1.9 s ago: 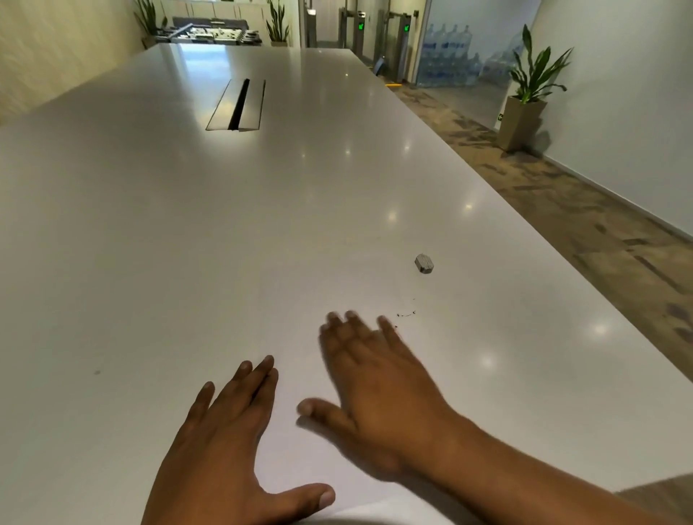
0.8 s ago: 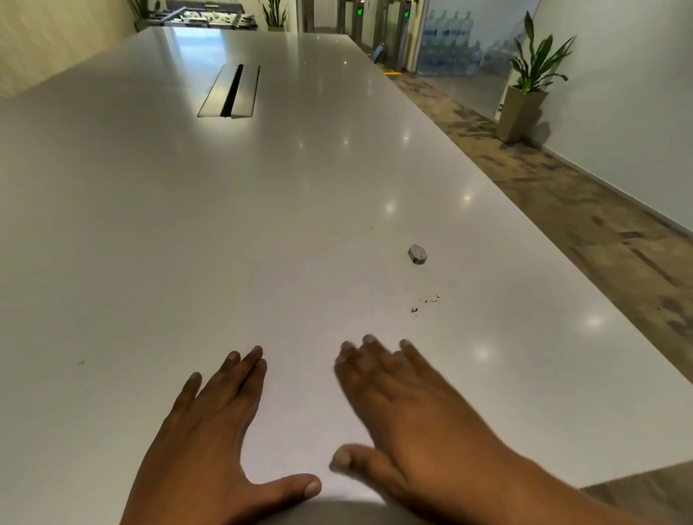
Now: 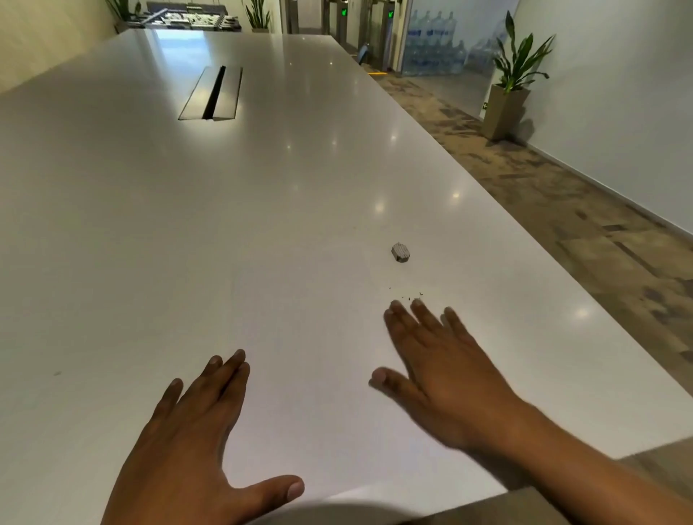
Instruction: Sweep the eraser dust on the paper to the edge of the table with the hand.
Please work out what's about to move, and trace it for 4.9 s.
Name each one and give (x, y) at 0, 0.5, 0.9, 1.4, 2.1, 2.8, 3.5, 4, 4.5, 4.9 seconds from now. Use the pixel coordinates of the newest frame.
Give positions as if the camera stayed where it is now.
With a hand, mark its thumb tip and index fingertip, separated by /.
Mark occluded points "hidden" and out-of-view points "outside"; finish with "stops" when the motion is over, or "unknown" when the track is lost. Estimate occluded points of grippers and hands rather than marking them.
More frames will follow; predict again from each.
dark eraser dust: (412, 297) (424, 298) (433, 300) (451, 299) (482, 293) (528, 289) (596, 282) (596, 282) (624, 282) (664, 275)
left hand: (298, 475)/(244, 381) (298, 476)/(251, 379) (292, 451)/(247, 345) (393, 367)/(348, 315) (384, 368)/(343, 329) (404, 356)/(358, 313) (412, 361)/(371, 323) (411, 362)/(370, 326) (408, 365)/(367, 333) (416, 362)/(370, 329)
right hand: (377, 368)/(387, 304) (363, 324)/(382, 280) (443, 334)/(446, 290) (407, 383)/(395, 315) (438, 329)/(467, 289) (475, 343)/(458, 284) (430, 386)/(415, 315) (452, 375)/(442, 308) (468, 345)/(461, 291) (531, 351)/(516, 293)

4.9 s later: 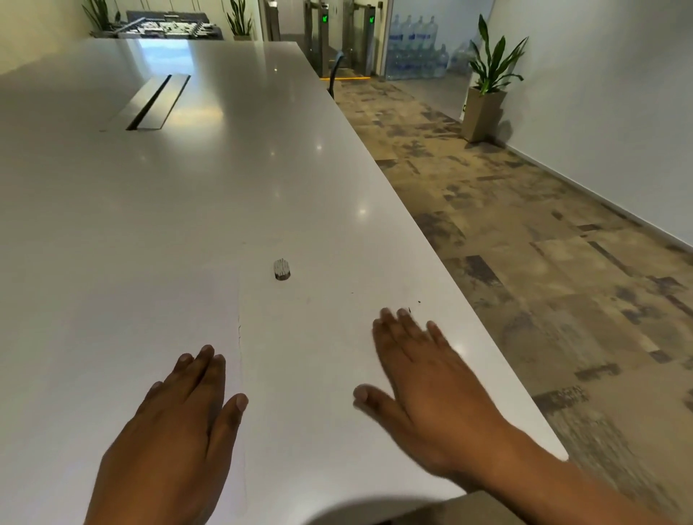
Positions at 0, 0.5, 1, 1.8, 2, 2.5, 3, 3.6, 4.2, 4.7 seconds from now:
dark eraser dust: (413, 310) (424, 311) (424, 316) (450, 310) (446, 310) (437, 312) (429, 312) (447, 319) (436, 322) (435, 319)
left hand: (235, 397)/(222, 357) (384, 356)/(364, 304) (373, 359)/(359, 315) (369, 362)/(355, 336) (371, 362)/(356, 335) (375, 358)/(358, 316) (374, 360)/(359, 320) (380, 360)/(359, 314) (372, 359)/(357, 316) (372, 362)/(356, 316)
right hand: (358, 383)/(374, 314) (426, 328)/(426, 282) (419, 361)/(413, 307) (382, 352)/(391, 301) (396, 347)/(406, 294) (395, 348)/(408, 299) (438, 322)/(430, 298) (411, 399)/(401, 322) (424, 396)/(423, 325) (430, 404)/(423, 332)

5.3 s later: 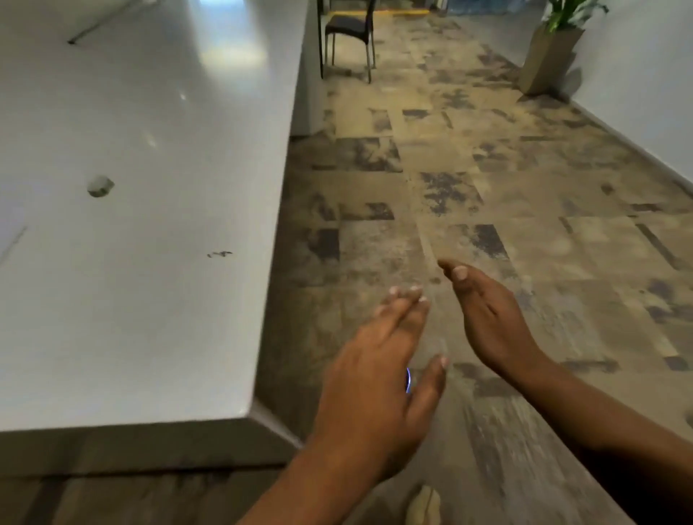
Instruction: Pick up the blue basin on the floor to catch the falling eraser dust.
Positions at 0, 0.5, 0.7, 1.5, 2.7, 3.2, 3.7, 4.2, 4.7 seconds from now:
blue plastic basin: (408, 380) (408, 380) (408, 380) (397, 367) (199, 281) (138, 285) (114, 292) (126, 278) (130, 286)
left hand: (449, 353)/(430, 288) (379, 396)/(376, 394) (369, 400)/(360, 404) (365, 396)/(362, 389) (190, 346)/(210, 302) (280, 289)/(272, 233) (200, 254)/(144, 221) (244, 266)/(213, 211) (256, 323)/(272, 261)
right hand: (455, 264)/(436, 260) (431, 374)/(437, 377) (420, 396)/(424, 398) (401, 401)/(404, 399) (393, 337)/(388, 327) (373, 332)/(369, 326) (364, 333)/(361, 326) stops

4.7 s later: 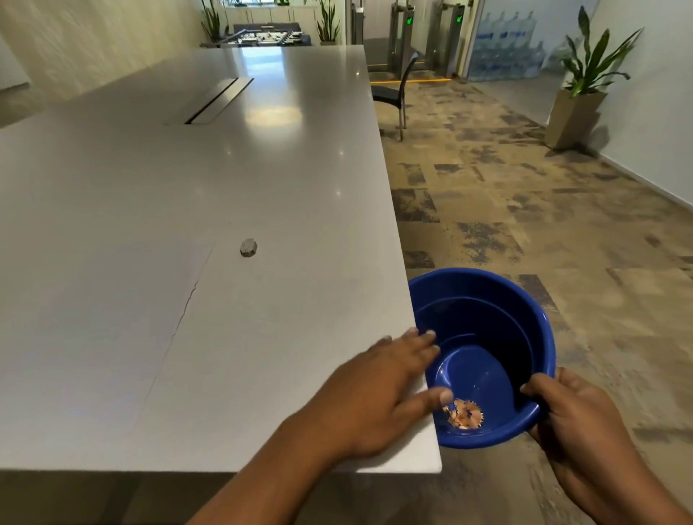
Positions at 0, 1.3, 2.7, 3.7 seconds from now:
blue plastic basin: (469, 357) (506, 357) (481, 442) (430, 441)
left hand: (451, 381)/(439, 323) (557, 370)/(483, 294) (451, 468)/(450, 458) (402, 455)/(405, 453)
right hand: (517, 389)/(511, 381) (571, 396)/(555, 375) (531, 467)/(523, 461) (459, 461)/(455, 459)

